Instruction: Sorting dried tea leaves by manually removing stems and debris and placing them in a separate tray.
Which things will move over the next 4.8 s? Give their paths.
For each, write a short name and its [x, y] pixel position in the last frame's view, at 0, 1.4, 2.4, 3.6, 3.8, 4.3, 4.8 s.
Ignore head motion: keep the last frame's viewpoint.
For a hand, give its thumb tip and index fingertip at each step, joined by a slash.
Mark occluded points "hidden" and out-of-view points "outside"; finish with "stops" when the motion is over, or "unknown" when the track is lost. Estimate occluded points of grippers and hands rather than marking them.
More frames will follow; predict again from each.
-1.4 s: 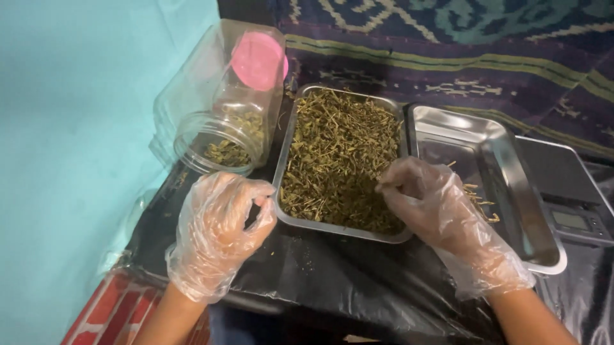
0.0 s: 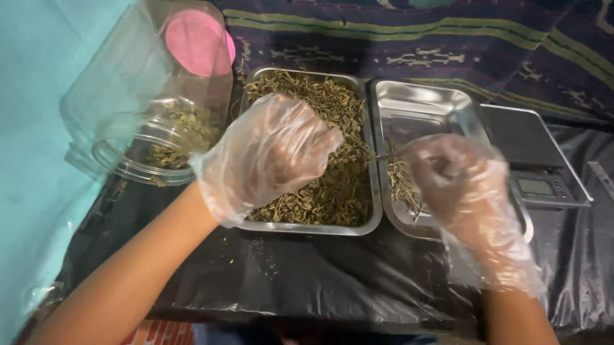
left hand: [317, 150]/[314, 131] [318, 146]/[329, 157] [331, 174]/[338, 164] [163, 176]/[160, 181] [162, 162]/[157, 170] [241, 122]/[244, 126] [267, 144]/[261, 177]
right hand: [413, 152]/[407, 165] [340, 167]/[341, 166] [357, 185]/[355, 185] [359, 174]/[357, 174] [356, 177]/[354, 174] [358, 171]/[353, 163] [271, 97]/[268, 77]

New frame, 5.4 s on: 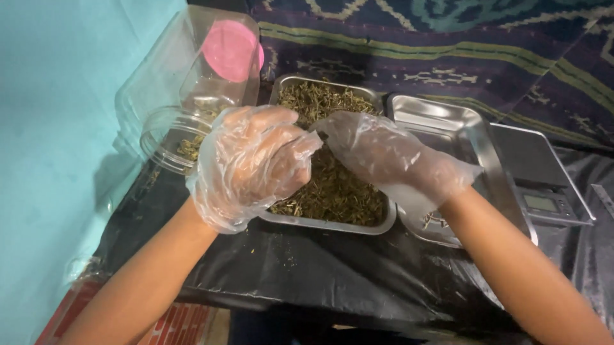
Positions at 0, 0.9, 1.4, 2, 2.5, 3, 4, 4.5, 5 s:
long pale tea stem: hidden [331, 151] [343, 148] [346, 149] [340, 151] [344, 152] [350, 154] stops
left hand: [309, 156]/[307, 152] [318, 154]/[294, 162] [315, 154]/[318, 146] [316, 151]/[329, 154] [304, 152]/[298, 162] [307, 177]/[317, 141] [319, 162]/[307, 171] [330, 178]/[334, 166] [339, 168]/[356, 160]
right hand: [363, 147]/[327, 138] [350, 143]/[346, 131] [448, 126]/[443, 143] [363, 160]/[351, 142] [356, 141]/[354, 144] [368, 147]/[363, 137] [357, 191]/[357, 173] [380, 173]/[378, 173] [400, 168]/[403, 163]

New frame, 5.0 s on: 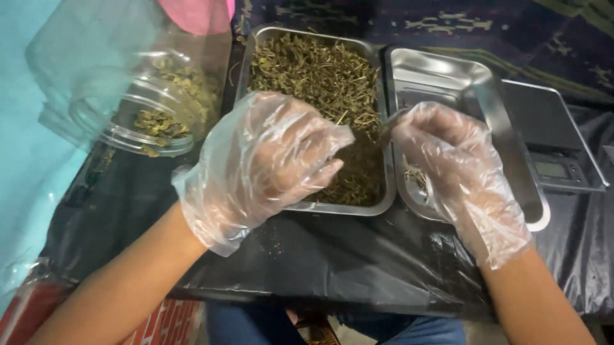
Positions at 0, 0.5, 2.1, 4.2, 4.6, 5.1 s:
left hand: [324, 141]/[344, 130] [352, 167]/[364, 137] [154, 145]/[165, 139] [199, 142]/[198, 147] [163, 112]/[151, 125] [137, 106]/[158, 130]
right hand: [399, 138]/[402, 131] [364, 170]/[362, 176] [381, 157]/[367, 168] [363, 177]/[362, 179] [363, 189]/[359, 186] [362, 203]/[355, 192]

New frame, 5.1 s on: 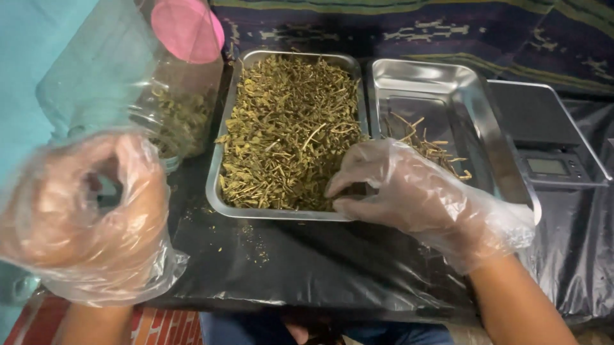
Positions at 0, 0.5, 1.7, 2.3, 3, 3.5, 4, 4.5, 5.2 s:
small dried tea leaf: hidden [339, 193] [117, 145] hidden hidden hidden hidden hidden hidden
left hand: [118, 129]/[137, 148] [328, 159]/[335, 162] [119, 147]/[111, 156] [224, 174]/[204, 210] [291, 163]/[262, 179] [284, 158]/[276, 153] [257, 138]/[255, 155] [272, 139]/[259, 151] [275, 131]/[257, 133]
right hand: [336, 208]/[333, 198] [343, 193]/[344, 187] [347, 157]/[348, 159] [334, 176]/[325, 163] [351, 147]/[348, 147] [407, 120]/[401, 127] [304, 137]/[304, 138] [381, 138]/[377, 136] [320, 145]/[300, 130]

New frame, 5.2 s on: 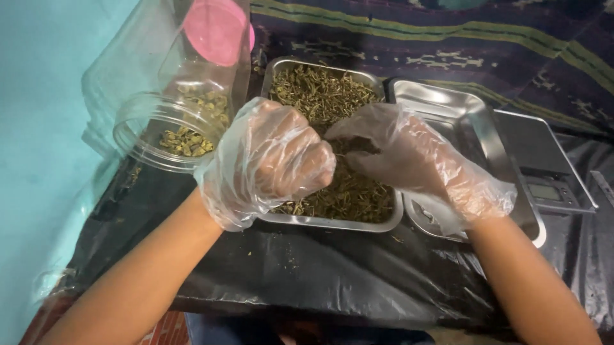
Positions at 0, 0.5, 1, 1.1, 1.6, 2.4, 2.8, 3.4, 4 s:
short tea stem: hidden [347, 152] [386, 144] [387, 147] hidden hidden hidden hidden hidden
left hand: [333, 141]/[324, 141] [331, 151]/[330, 145] [332, 163]/[338, 155] [332, 163]/[341, 153] [320, 149]/[336, 143] [340, 149]/[323, 160] [333, 148]/[324, 157] [330, 146]/[330, 154] [327, 142]/[339, 150]
right hand: [348, 155]/[331, 139] [355, 145]/[352, 142] [393, 137]/[392, 138] [396, 138]/[392, 140] [427, 144]/[438, 154] [416, 127]/[403, 133] [446, 158]/[435, 162] [444, 169]/[454, 174] [444, 170]/[451, 178]

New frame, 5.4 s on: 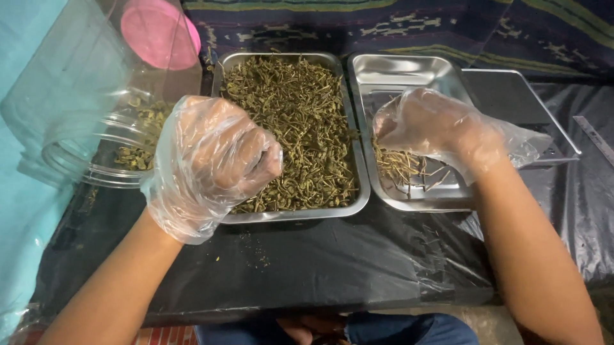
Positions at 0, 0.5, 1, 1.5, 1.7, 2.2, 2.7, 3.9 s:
left hand: [265, 129]/[251, 157] [265, 129]/[252, 152] [275, 139]/[263, 154] [283, 146]/[294, 146] [318, 159]/[319, 135] [302, 154]/[308, 156] [209, 212]/[242, 127] [339, 200]/[334, 174]
right hand: [389, 130]/[415, 146] [386, 143]/[370, 141] [377, 135]/[379, 135] [333, 153]/[335, 148] [323, 168]/[327, 165] [328, 168]/[320, 149] [341, 132]/[346, 124] [333, 178]/[331, 169]

